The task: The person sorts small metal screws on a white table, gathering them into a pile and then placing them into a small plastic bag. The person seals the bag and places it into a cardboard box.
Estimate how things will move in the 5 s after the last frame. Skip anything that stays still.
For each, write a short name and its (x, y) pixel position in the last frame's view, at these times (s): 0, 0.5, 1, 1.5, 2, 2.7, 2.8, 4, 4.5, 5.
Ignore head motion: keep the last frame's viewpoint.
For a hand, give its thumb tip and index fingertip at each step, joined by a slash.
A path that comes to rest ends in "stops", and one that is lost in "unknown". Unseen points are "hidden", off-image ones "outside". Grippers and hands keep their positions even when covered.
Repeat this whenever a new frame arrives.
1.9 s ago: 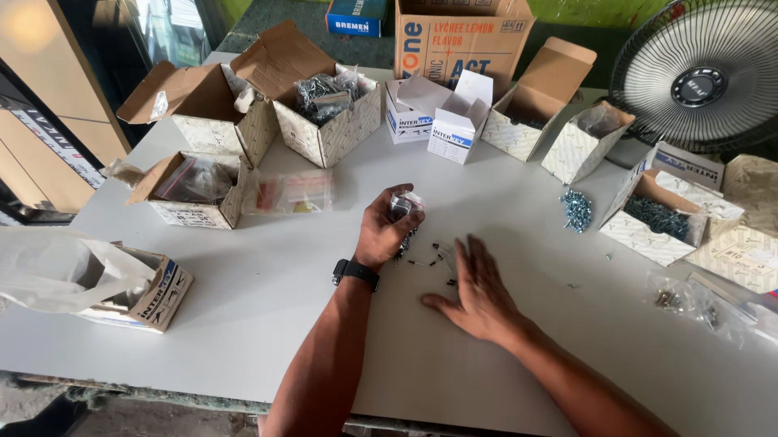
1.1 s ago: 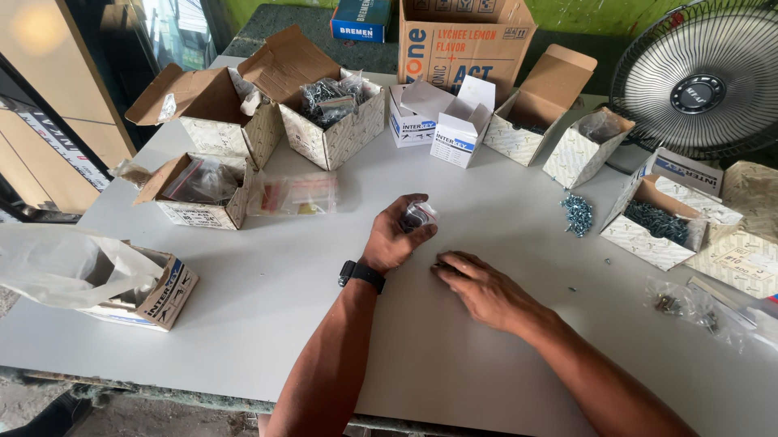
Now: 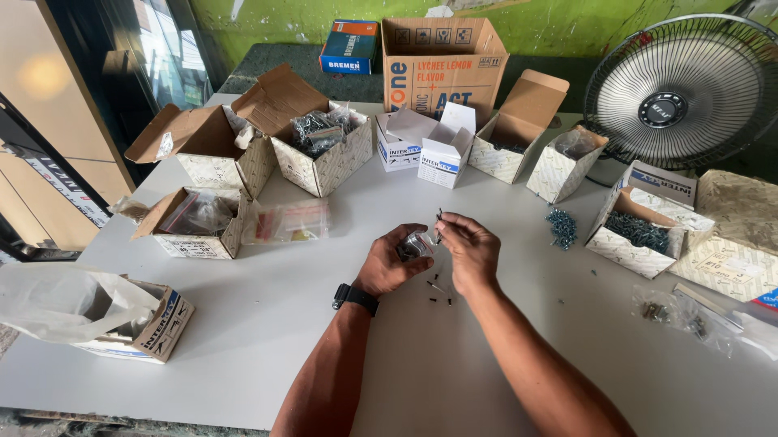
small clear zip bag of screws: (416, 246) (414, 246) (417, 246) (417, 248) (396, 245) (414, 247) (415, 247) (413, 243) stops
bunch of small dark screws: (439, 227) (428, 231) (436, 296) (436, 296) (449, 302) (465, 310) (470, 317) (425, 237) (438, 290) (445, 298)
left hand: (432, 266)/(427, 235) (435, 264)/(429, 234) (432, 263)/(425, 234) (434, 265)/(426, 235) (413, 243)/(402, 217) (425, 262)/(424, 235) (426, 262)/(425, 235) (434, 262)/(426, 231) (427, 258)/(417, 228) (426, 259)/(417, 229)
right hand: (438, 226)/(443, 216) (430, 235)/(434, 225) (434, 234)/(434, 225) (446, 229)/(439, 214) (411, 296)/(410, 270) (504, 333)/(464, 314) (509, 337)/(466, 322) (428, 236)/(427, 224) (441, 263)/(436, 239) (450, 325)/(442, 316)

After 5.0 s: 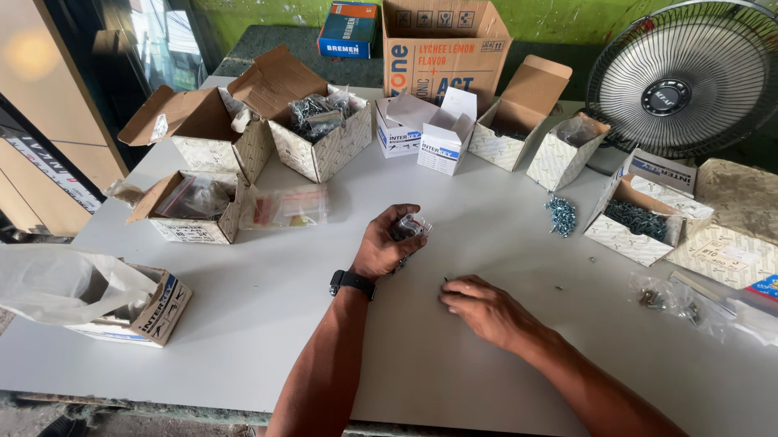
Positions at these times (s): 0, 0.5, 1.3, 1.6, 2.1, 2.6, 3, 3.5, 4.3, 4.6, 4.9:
small clear zip bag of screws: (408, 231) (405, 233) (408, 234) (411, 232) (437, 245) (439, 244) (435, 247) (447, 260) (461, 242) (453, 247) (454, 235)
bunch of small dark screws: (445, 283) (472, 294) (482, 292) (486, 291) hidden hidden hidden hidden hidden hidden hidden
left hand: (426, 244)/(417, 214) (420, 239)/(410, 209) (426, 244)/(418, 213) (432, 249)/(424, 216) (455, 266)/(451, 230) (460, 267)/(454, 231) (449, 266)/(449, 229) (447, 242)/(443, 230) (444, 227)/(442, 222) (438, 228)/(436, 221) (460, 258)/(442, 217)
right hand: (450, 309)/(442, 300) (480, 314)/(472, 318) (461, 305)/(459, 309) (492, 295)/(487, 289) (498, 295)/(494, 282) (453, 230)/(460, 221) (447, 259)/(447, 252) (462, 251)/(454, 253) (493, 228)/(481, 224) (472, 241)/(487, 214) (455, 258)/(468, 214)

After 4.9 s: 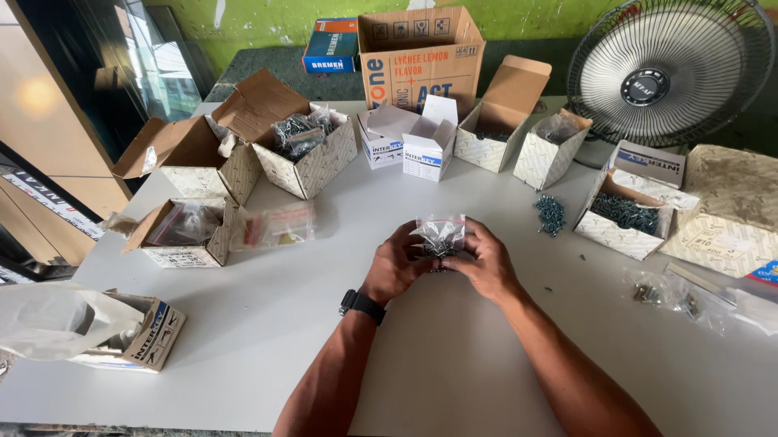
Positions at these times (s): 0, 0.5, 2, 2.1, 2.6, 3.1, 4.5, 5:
left hand: (446, 264)/(427, 224) (442, 258)/(437, 244) (439, 264)/(434, 251) (445, 261)/(438, 247) (440, 259)/(437, 253) (444, 258)/(441, 255) (441, 252)/(436, 243) (443, 249)/(439, 242)
right hand: (443, 264)/(453, 219) (442, 256)/(445, 240) (440, 265)/(443, 246) (442, 264)/(445, 246) (440, 255)/(443, 240) (452, 245)/(452, 243) (454, 243)/(456, 227) (450, 242)/(449, 235)

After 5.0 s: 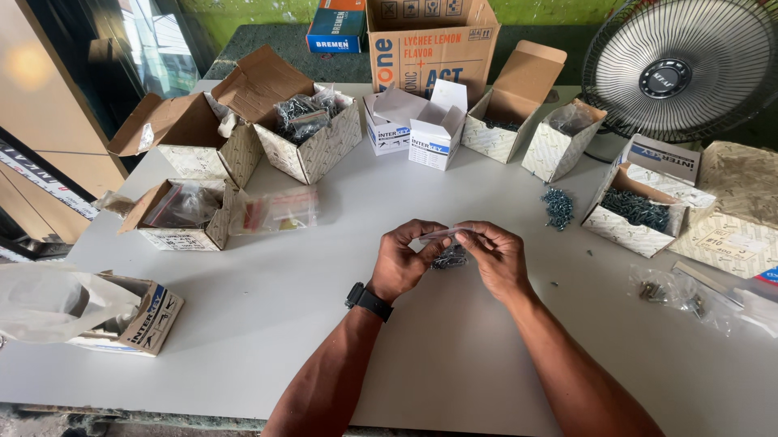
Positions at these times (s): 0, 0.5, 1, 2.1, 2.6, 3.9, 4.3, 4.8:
small clear zip bag of screws: (447, 249) (447, 250) (448, 251) (449, 253) (452, 249) (407, 243) (410, 243) (401, 228)
left hand: (450, 241)/(446, 233) (448, 241)/(448, 239) (448, 240)/(448, 241) (451, 244)/(449, 240) (439, 236)/(436, 233) (386, 235)/(388, 232) (390, 258)/(394, 234) (388, 236)/(386, 234)
right hand: (457, 234)/(456, 226) (454, 239)/(453, 232) (454, 240)/(454, 235) (457, 240)/(456, 236) (472, 231)/(470, 226) (424, 232)/(421, 229) (420, 256)/(417, 230) (415, 226)/(412, 220)

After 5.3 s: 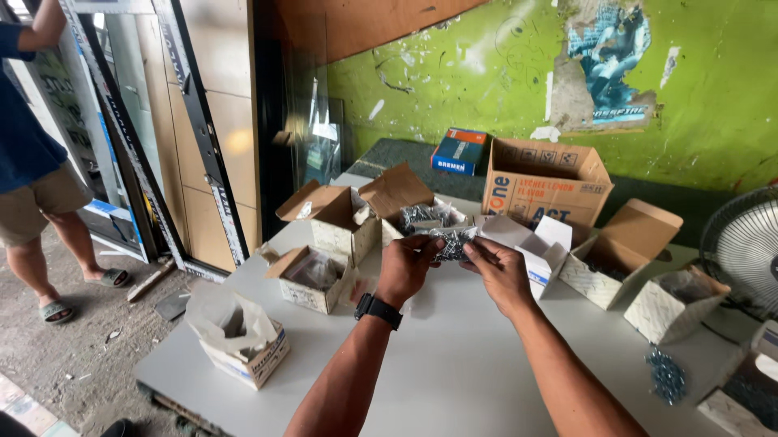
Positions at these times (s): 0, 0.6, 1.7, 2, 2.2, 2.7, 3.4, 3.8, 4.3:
small clear zip bag of screws: (452, 244) (433, 195) (426, 219) stops
left hand: (443, 242)/(443, 245) (427, 203)/(423, 200) (442, 281)/(439, 259) (500, 363)/(497, 337) (505, 369)/(502, 329) (512, 366)/(480, 305) (545, 390)/(533, 348) (537, 382)/(546, 357) (539, 384)/(553, 367)
right hand: (464, 245)/(462, 237) (443, 203)/(446, 192) (452, 294)/(458, 272) (503, 376)/(504, 342) (507, 386)/(528, 345) (558, 407)/(596, 340) (527, 384)/(532, 350) (526, 373)/(530, 347) (526, 374)/(529, 352)

